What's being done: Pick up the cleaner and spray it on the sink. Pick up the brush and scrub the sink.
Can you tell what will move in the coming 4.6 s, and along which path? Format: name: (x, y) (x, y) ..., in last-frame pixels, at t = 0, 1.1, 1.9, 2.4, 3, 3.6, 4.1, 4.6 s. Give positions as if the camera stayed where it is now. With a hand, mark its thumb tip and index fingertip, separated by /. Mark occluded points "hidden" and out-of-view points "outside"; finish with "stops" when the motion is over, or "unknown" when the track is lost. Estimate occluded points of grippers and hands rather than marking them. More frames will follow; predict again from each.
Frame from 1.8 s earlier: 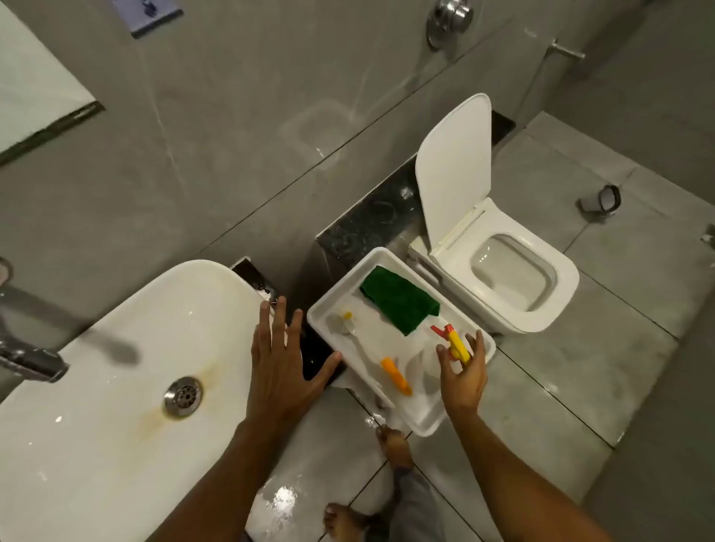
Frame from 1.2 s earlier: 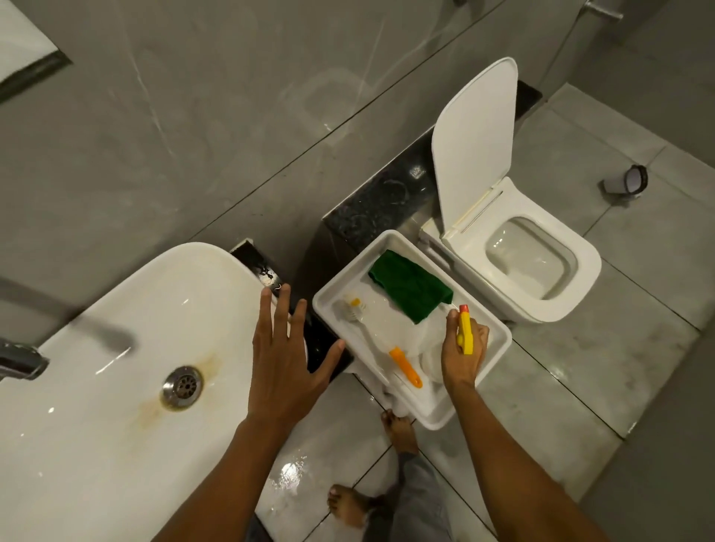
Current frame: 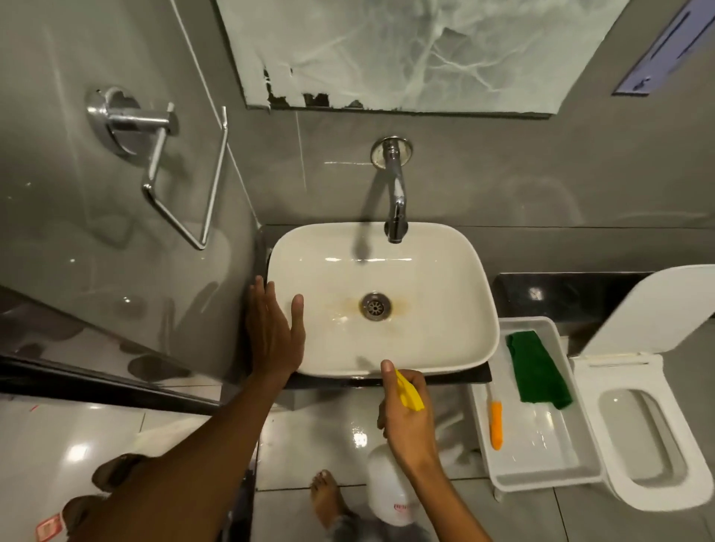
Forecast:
spray bottle with yellow and red trigger: (398, 458) (441, 460) (396, 469) (427, 453) (434, 465) (540, 436) (586, 433) (577, 430)
left hand: (298, 298)/(271, 282) (304, 302)/(282, 285) (304, 304)/(285, 289) (303, 303)/(286, 291) (306, 303)/(285, 291) (453, 326)/(430, 296) (537, 353)/(520, 312) (536, 347)/(519, 312)
right hand: (391, 364)/(389, 380) (466, 368)/(454, 380) (393, 369)/(389, 379) (446, 364)/(442, 371) (448, 378)/(445, 379) (564, 385)/(570, 378) (611, 403)/(612, 400) (601, 403)/(620, 406)

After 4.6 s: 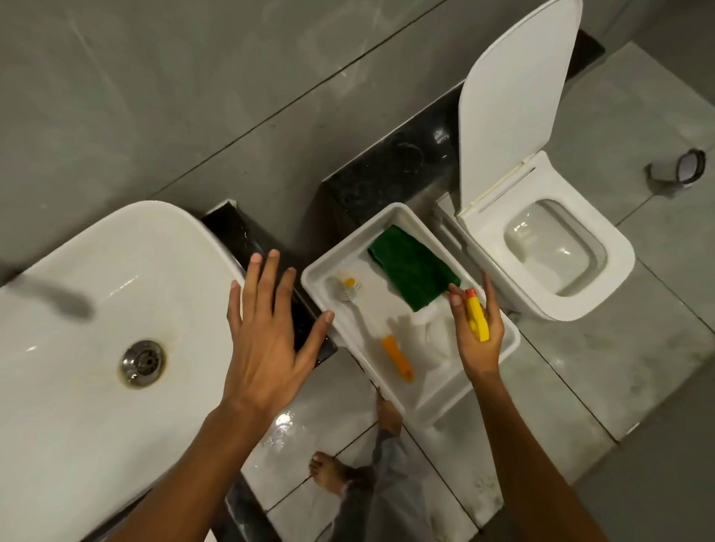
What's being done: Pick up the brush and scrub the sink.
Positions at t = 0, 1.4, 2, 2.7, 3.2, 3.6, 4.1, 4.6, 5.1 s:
white scrub brush with orange handle: (377, 331) (386, 331) (198, 365) (219, 362) (190, 348) (167, 378) (79, 447) (158, 419) (119, 477)
left hand: (324, 308)/(289, 267) (322, 324)/(278, 267) outside outside outside outside outside outside outside
right hand: (461, 294)/(490, 273) (386, 355)/(394, 353) (176, 427)/(207, 423) (209, 419)/(233, 396) (176, 400)/(207, 378) (160, 416)/(187, 397) (68, 489)/(105, 456) (144, 467)/(165, 444) outside/(133, 518)

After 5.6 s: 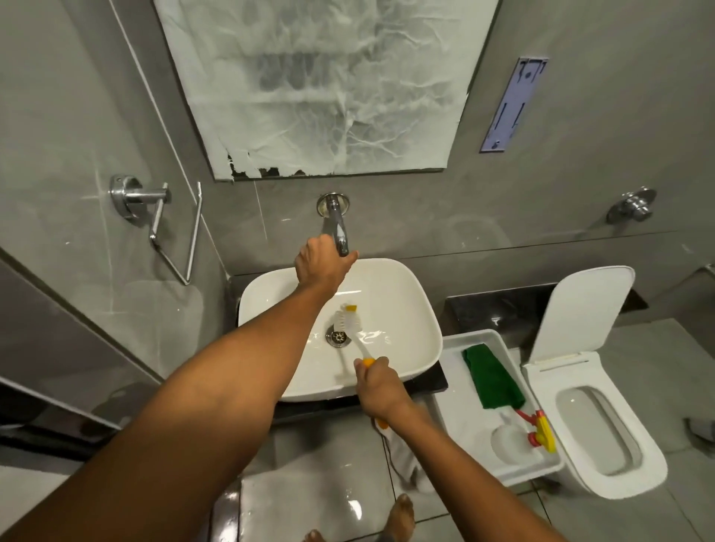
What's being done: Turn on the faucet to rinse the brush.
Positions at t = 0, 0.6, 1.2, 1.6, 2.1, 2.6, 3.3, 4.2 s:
white scrub brush with orange handle: (364, 355) (366, 358) (368, 355) (372, 344) (369, 341) (372, 335) (380, 341) (472, 399)
chrome faucet knob: (340, 247) (340, 256) (340, 260) stops
left hand: (354, 254)/(334, 260) (346, 267)/(335, 271) (351, 259)/(331, 261) (349, 262)/(345, 260) (351, 262)/(343, 261) (351, 256)/(332, 258) (353, 258)/(334, 269) (464, 344)/(442, 315)
right hand: (362, 361)/(373, 371) (362, 368)/(374, 380) (376, 359)/(366, 376) (372, 345)/(368, 369) (378, 342)/(369, 364) (369, 343)/(376, 356) (380, 347)/(385, 365) (479, 405)/(477, 416)

